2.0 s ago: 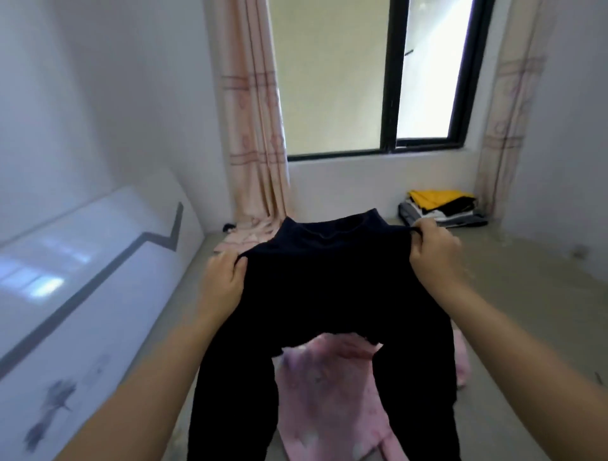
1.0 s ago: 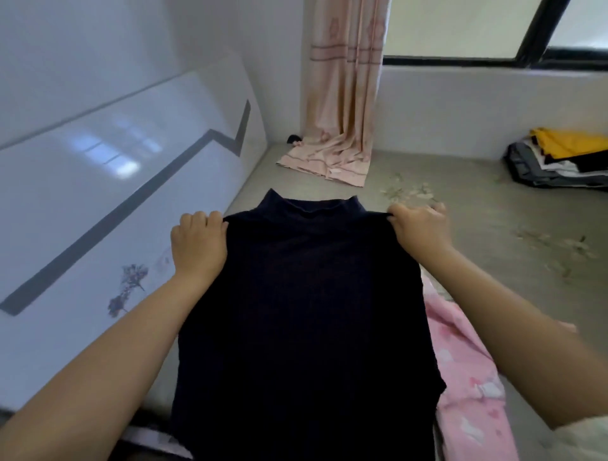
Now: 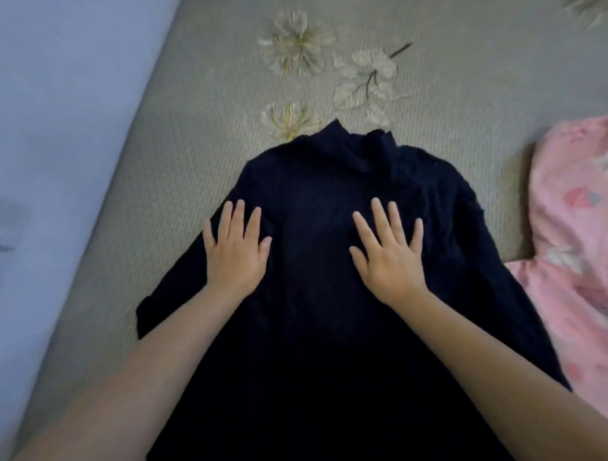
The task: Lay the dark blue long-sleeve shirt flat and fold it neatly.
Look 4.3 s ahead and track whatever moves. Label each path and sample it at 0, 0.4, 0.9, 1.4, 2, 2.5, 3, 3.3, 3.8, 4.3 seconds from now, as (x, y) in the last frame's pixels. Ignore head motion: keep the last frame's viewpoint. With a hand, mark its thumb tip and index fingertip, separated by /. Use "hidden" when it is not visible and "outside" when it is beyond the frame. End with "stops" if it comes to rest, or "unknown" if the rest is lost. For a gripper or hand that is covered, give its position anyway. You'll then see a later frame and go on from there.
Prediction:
dark blue long-sleeve shirt: (328, 333) (350, 356) (335, 374) (360, 419) (365, 364) (369, 351) (351, 330) (348, 327) (349, 339) (352, 339)
left hand: (264, 235)/(250, 204) (156, 364)/(127, 353) (157, 448)/(165, 440) (173, 261)/(191, 222) (254, 286)/(247, 251) (239, 206)/(242, 207) (218, 227)/(203, 198) (181, 265)/(188, 261) (174, 299)/(178, 290) (396, 398)/(390, 345)
right hand: (351, 251)/(356, 216) (336, 263)/(343, 231) (297, 331)/(298, 294) (399, 327)/(404, 286) (400, 299)/(403, 258) (439, 278)/(446, 267) (376, 252)/(389, 244) (372, 257)/(384, 249) (436, 230)/(456, 201) outside

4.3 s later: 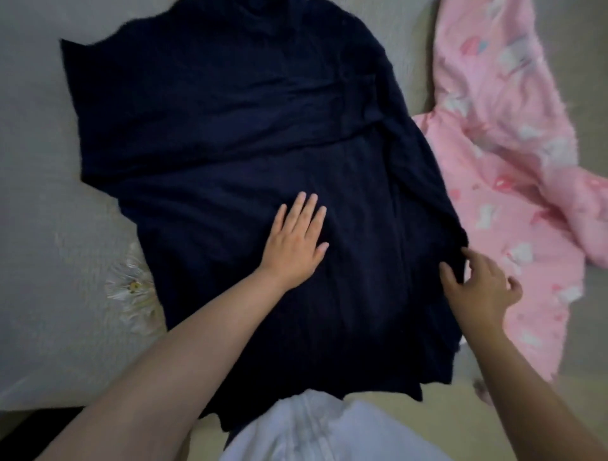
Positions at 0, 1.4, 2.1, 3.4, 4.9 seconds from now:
dark blue long-sleeve shirt: (285, 200) (265, 220) (262, 197) (273, 186) (275, 241)
left hand: (325, 238)/(318, 199) (139, 196)/(106, 181) (177, 112)/(182, 132) (107, 44)/(90, 20) (168, 418)/(142, 390)
right hand: (443, 265)/(463, 253) (303, 167)/(303, 133) (383, 93)/(366, 91) (398, 36)/(394, 28) (431, 379)/(431, 339)

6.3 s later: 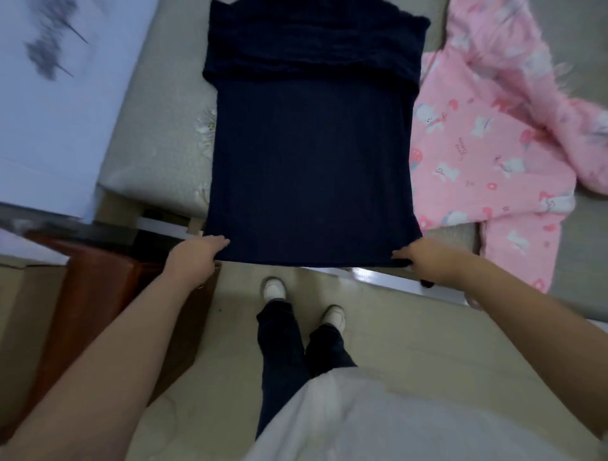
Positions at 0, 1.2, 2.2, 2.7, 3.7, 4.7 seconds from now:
dark blue long-sleeve shirt: (313, 128) (313, 86) (342, 88) (286, 37) (277, 72) hidden
left hand: (205, 253)/(224, 229) (228, 5)/(232, 1) (407, 62)/(413, 69) outside (216, 53)/(234, 45) unknown
right hand: (411, 260)/(394, 259) (433, 23)/(430, 25) (400, 128)/(411, 124) (244, 76)/(249, 70) (245, 115)/(258, 86) unknown

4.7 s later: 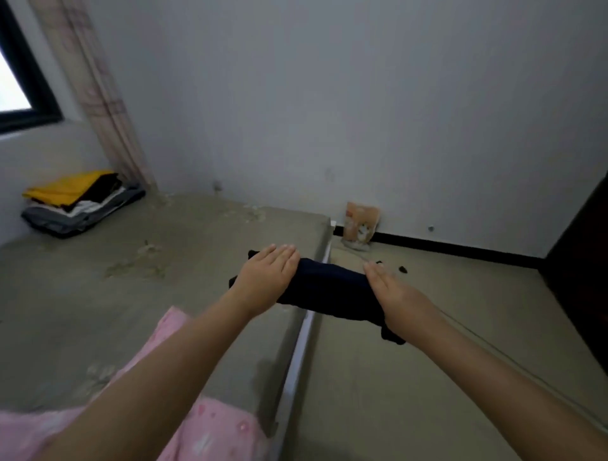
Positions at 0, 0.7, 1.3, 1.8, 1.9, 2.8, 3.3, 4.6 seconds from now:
dark blue long-sleeve shirt: (328, 290) (430, 134) (374, 100) (307, 106) (296, 105) (224, 126) (156, 129) (85, 158)
left hand: (266, 297)/(280, 268) (408, 110)/(419, 93) (362, 81)/(364, 71) (295, 90)/(294, 81) (286, 94)/(284, 84) (212, 125)/(203, 119) (145, 132)/(135, 126) (108, 169)/(96, 171)
right hand: (393, 323)/(371, 272) (472, 122)/(465, 98) (399, 88)/(392, 72) (323, 93)/(314, 83) (311, 95)/(303, 85) (221, 122)/(210, 116) (158, 127)/(145, 121) (109, 169)/(98, 172)

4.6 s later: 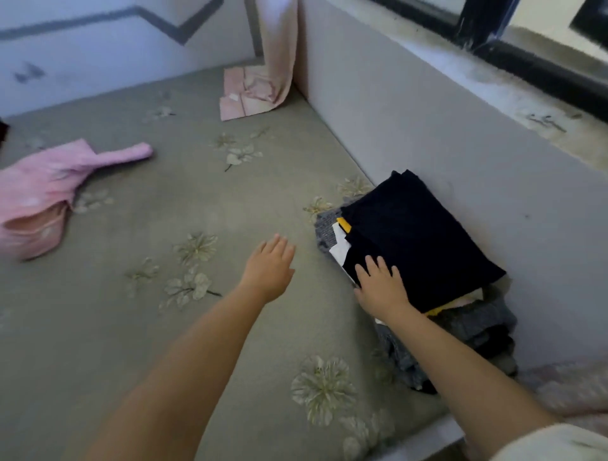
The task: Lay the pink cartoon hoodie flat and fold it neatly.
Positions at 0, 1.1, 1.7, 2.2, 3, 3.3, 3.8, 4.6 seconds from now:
pink cartoon hoodie: (33, 185) (33, 185) (33, 185) (33, 185) (33, 185) (33, 185) (80, 197) (6, 137)

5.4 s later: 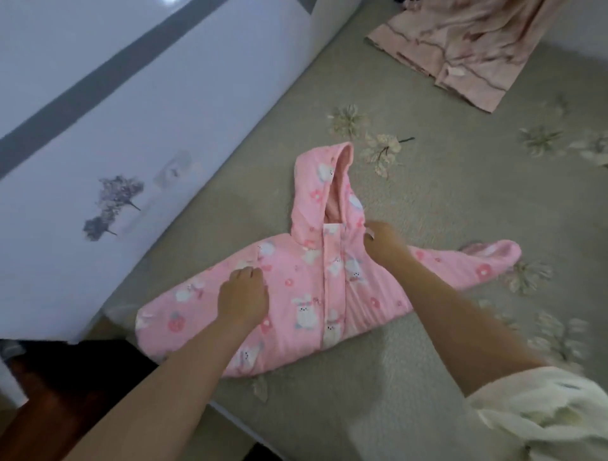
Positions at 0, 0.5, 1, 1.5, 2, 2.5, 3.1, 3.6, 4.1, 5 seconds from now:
pink cartoon hoodie: (323, 295) (326, 304) (337, 255) (607, 99) (461, 281) (390, 284) (369, 336) (358, 370) (364, 350) (371, 335)
left hand: (263, 279)/(256, 269) (265, 252)/(260, 248) (282, 178)/(279, 180) outside outside (342, 292)/(343, 268) (276, 354)/(282, 336) (382, 241)/(367, 239) (400, 200)/(404, 186) (375, 341)/(379, 317)
right hand: (367, 235)/(365, 225) (385, 256)/(401, 249) (458, 201)/(457, 205) unknown

